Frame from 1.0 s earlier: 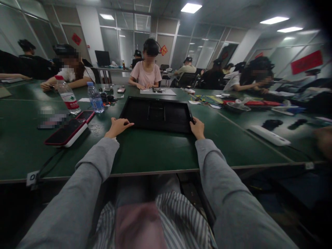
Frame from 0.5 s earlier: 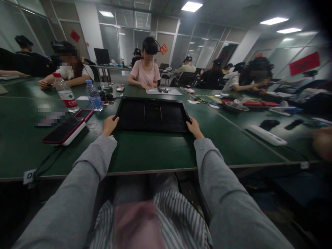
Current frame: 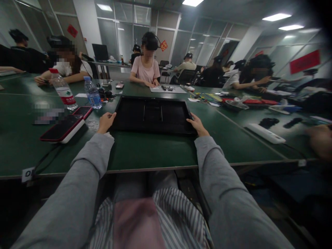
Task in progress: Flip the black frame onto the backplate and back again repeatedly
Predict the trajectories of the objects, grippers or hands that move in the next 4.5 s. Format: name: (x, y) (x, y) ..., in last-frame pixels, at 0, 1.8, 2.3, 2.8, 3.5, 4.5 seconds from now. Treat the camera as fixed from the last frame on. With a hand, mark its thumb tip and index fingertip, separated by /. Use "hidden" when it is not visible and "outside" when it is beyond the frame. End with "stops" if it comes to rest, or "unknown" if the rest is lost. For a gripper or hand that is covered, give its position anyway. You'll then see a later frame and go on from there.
black rectangular bezel frame: (153, 113) hidden (172, 97) (150, 111) (149, 114) (150, 115)
black backplate panel: (153, 115) (224, 117) stops
left hand: (115, 114)/(114, 117) (107, 119)/(114, 117) (108, 111)/(107, 107) (114, 114)/(114, 116) (116, 118)/(116, 120) (130, 125)/(126, 125)

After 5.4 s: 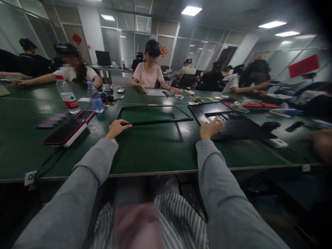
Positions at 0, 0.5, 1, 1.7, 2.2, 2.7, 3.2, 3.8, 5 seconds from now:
black rectangular bezel frame: (151, 114) (152, 92) (149, 84) (157, 110) (156, 113) (152, 114) stops
black backplate panel: (225, 121) (202, 116) (182, 112) (156, 113) (156, 113) (152, 116) stops
left hand: (132, 126)/(128, 125) (128, 115)/(123, 117) (126, 113)/(120, 114) (134, 123)/(132, 121) (135, 124)/(130, 126) unknown

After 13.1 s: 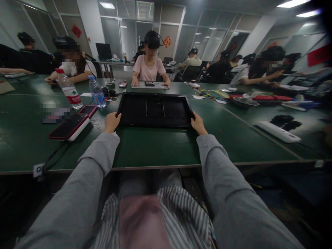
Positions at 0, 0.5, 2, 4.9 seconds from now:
black backplate panel: (155, 111) (155, 111) (153, 112) (227, 112)

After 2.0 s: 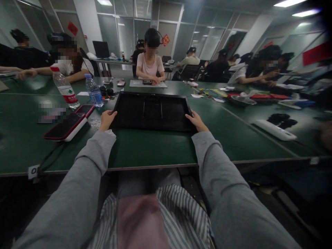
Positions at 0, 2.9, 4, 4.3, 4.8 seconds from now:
black backplate panel: (152, 111) (226, 111) stops
right hand: (185, 114)/(188, 110) (187, 117)/(186, 112) (188, 120)/(187, 114) stops

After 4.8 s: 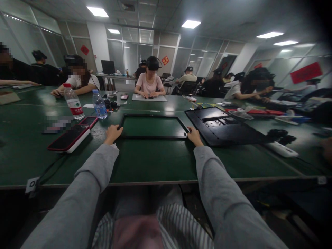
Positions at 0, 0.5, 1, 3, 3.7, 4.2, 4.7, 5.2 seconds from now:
black rectangular bezel frame: (154, 126) (154, 126) (155, 126) (160, 114) (153, 120) (151, 121) (152, 123) (157, 122)
black backplate panel: (223, 127) (223, 127) (223, 127) (223, 127) (223, 127) (223, 127) (152, 124) (157, 124)
left hand: (123, 127)/(121, 127) (134, 130)/(130, 126) (138, 137)/(133, 136) (134, 129)/(130, 128) (129, 133)/(126, 130) (122, 125)/(118, 121) (119, 126)/(117, 126) (120, 125)/(120, 125)
right hand: (188, 134)/(186, 128) (189, 134)/(188, 128) (189, 133)/(188, 127) (195, 119)/(193, 121) (185, 127)/(187, 121) (184, 129)/(185, 123) (188, 133)/(188, 126) (190, 129)/(190, 124)

